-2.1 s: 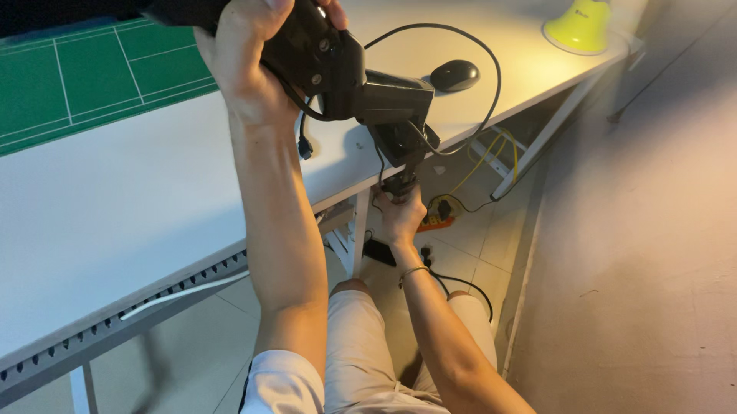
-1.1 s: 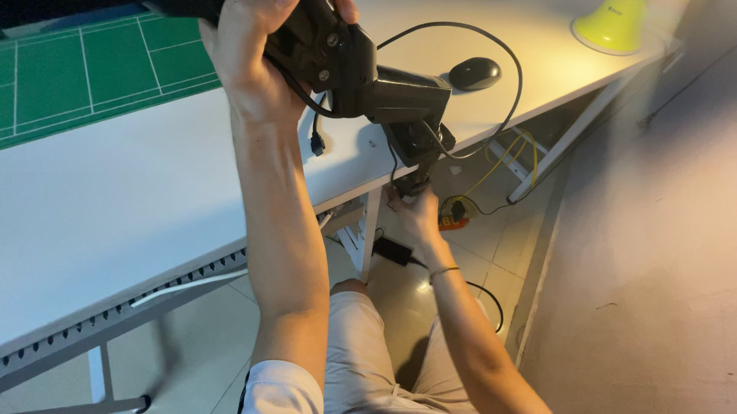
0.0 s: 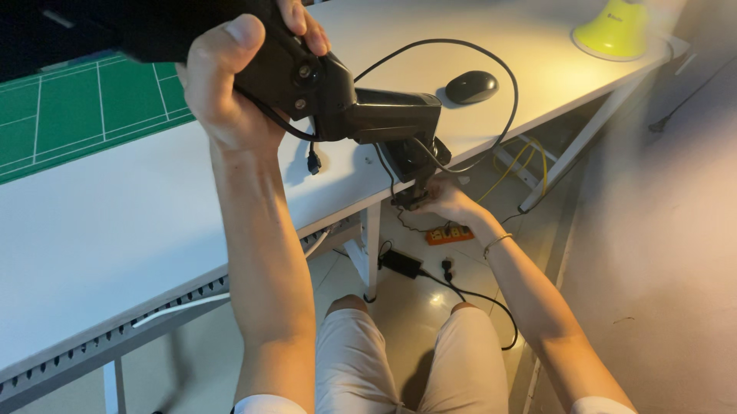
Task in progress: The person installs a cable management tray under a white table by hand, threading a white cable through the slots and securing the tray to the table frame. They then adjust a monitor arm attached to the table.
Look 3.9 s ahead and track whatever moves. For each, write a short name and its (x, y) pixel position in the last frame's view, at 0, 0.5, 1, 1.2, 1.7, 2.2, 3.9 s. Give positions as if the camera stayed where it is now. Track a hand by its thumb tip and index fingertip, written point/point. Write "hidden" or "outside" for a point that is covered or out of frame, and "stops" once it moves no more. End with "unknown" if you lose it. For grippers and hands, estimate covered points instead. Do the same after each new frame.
black monitor arm: (334, 103) (334, 98) (326, 97) (327, 100) (331, 98) (332, 94) (327, 81)
left hand: (245, 39)/(275, 27) (231, 31)/(271, 26) (215, 36)/(258, 30) (217, 40)/(259, 20) (222, 41)/(254, 36) (203, 25)/(227, 48) (167, 17)/(208, 45)
right hand: (417, 212)/(417, 195) (392, 199)/(405, 186) (420, 207)/(412, 186) (415, 208)/(410, 191) (391, 203)/(398, 198) (394, 203)/(409, 190) (408, 196)/(409, 183)

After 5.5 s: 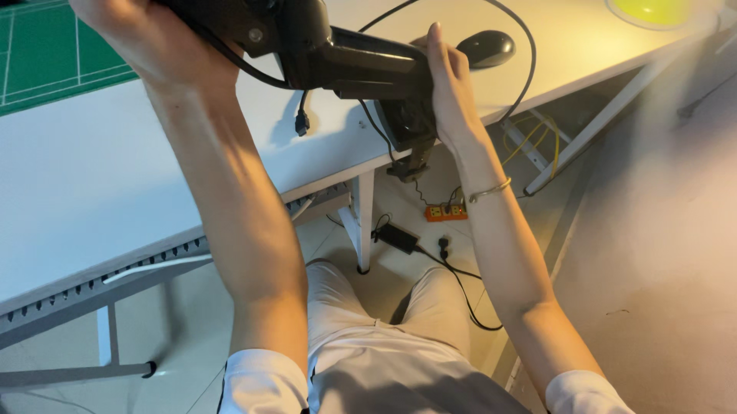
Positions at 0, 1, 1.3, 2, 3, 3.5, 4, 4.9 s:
black monitor arm: (309, 53) (320, 53) (320, 52) (320, 51) (296, 38) (284, 43) stops
right hand: (442, 35)/(414, 43) (426, 47)/(408, 60) (417, 46)/(402, 63) (426, 41)/(422, 70) (417, 77)/(411, 69) (391, 108)/(396, 70) (438, 168)/(446, 163) (377, 176)/(383, 164)

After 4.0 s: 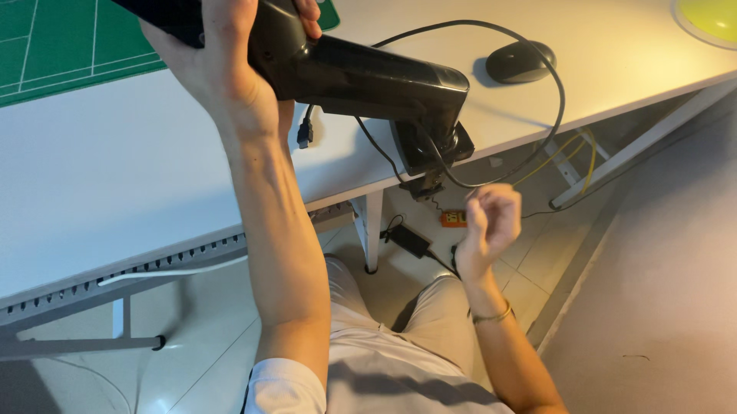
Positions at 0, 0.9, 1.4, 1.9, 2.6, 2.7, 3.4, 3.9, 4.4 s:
black monitor arm: (290, 62) (291, 61) (299, 63) (299, 51) (304, 79) (300, 71) (294, 72) (308, 69) (313, 66)
thin black power cable: (394, 168) (394, 168) (394, 168) (381, 181) (387, 172) stops
right hand: (459, 193)/(469, 188) (394, 189)/(402, 177) (430, 172)/(411, 162) (400, 213)/(397, 221) (410, 205)/(418, 189) (404, 198)/(416, 190) (412, 197)/(419, 183) (403, 199)/(413, 192) (417, 199)/(421, 190)

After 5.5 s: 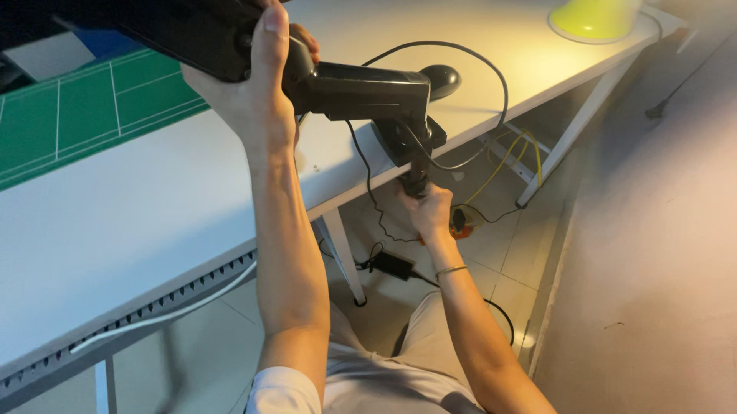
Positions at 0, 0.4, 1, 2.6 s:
black monitor arm: (303, 86) (310, 82) (309, 82) (280, 69)
left hand: (279, 22)/(265, 11) (281, 16)/(266, 5) (281, 14)/(264, 1) (236, 31)/(193, 33)
right hand: (397, 188)/(406, 186) (399, 190)/(406, 187) (402, 185)/(412, 186) (398, 90)/(407, 75)

